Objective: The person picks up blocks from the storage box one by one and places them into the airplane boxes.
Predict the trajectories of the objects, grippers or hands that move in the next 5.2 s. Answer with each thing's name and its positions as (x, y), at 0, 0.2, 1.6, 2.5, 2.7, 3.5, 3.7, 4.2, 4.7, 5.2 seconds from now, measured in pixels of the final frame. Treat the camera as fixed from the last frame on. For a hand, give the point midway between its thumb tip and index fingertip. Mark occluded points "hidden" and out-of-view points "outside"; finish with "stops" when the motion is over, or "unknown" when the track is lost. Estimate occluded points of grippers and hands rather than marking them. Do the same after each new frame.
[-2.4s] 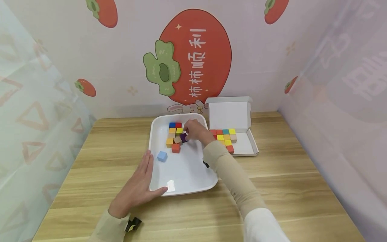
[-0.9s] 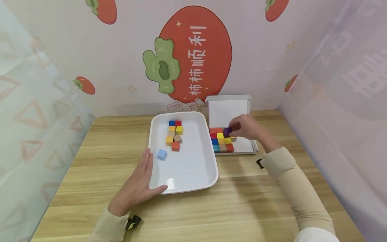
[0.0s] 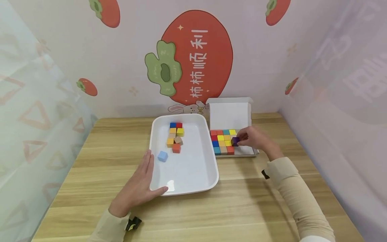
brown wooden block: (178, 141) (178, 141) (178, 141) (178, 139) (178, 139) (202, 133) (212, 134) (240, 144) (238, 148) (237, 148)
right hand: (238, 142) (238, 143) (193, 130) (177, 142) (177, 142) (203, 135) (213, 136) (243, 145) (240, 150) (239, 150)

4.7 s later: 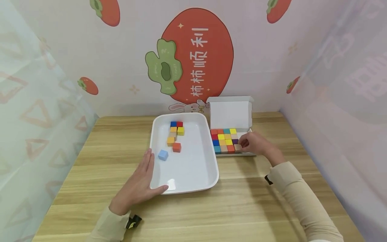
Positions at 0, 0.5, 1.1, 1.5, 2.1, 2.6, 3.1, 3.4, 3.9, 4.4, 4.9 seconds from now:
red-orange block: (177, 147) (177, 147) (177, 147) (177, 147) (176, 147) (177, 142) (201, 133) (224, 133) (244, 133) (240, 132) (239, 131)
right hand: (240, 149) (240, 149) (207, 133) (184, 132) (176, 147) (177, 144) (202, 135) (226, 136) (247, 135) (241, 134) (241, 133)

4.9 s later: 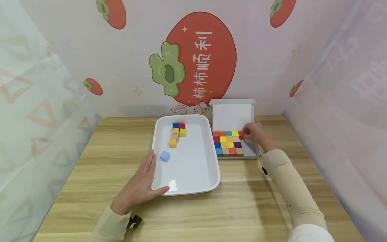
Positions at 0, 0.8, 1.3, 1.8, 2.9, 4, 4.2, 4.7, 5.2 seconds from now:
light blue block: (164, 156) (164, 156) (164, 156) (164, 154) (207, 133) (244, 137) stops
right hand: (244, 135) (194, 128) (166, 145) (161, 157) (206, 135) (244, 138) (244, 138) (244, 137) (215, 124)

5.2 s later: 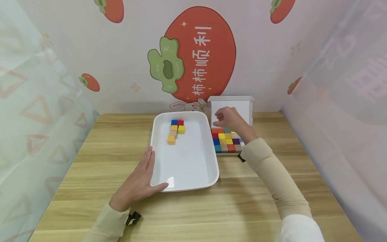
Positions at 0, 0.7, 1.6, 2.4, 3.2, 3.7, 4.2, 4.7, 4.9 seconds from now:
bright yellow block: (181, 129) (181, 129) (185, 126) (223, 123) (246, 137) (243, 141) stops
right hand: (214, 121) (184, 125) (185, 126) (225, 125) (249, 139) (245, 143) (241, 134) (201, 128) (186, 128)

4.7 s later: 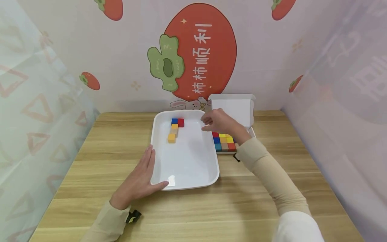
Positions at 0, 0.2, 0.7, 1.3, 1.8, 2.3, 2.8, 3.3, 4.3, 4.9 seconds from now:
yellow-orange block: (172, 138) (172, 138) (172, 138) (170, 140) (173, 138) (199, 136) (244, 137) (247, 146) stops
right hand: (201, 127) (186, 127) (174, 136) (169, 141) (172, 138) (201, 136) (247, 137) (250, 148) (232, 136) (190, 129)

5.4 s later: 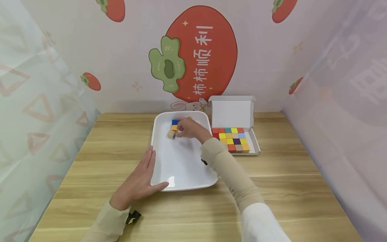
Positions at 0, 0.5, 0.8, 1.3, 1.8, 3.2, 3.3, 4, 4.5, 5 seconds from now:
pale wooden block: (171, 134) (171, 134) (172, 134) (184, 126) (221, 127) (248, 131) stops
right hand: (176, 134) (172, 135) (172, 134) (184, 128) (222, 129) (249, 133) (248, 133) (224, 122) (190, 116) (181, 119)

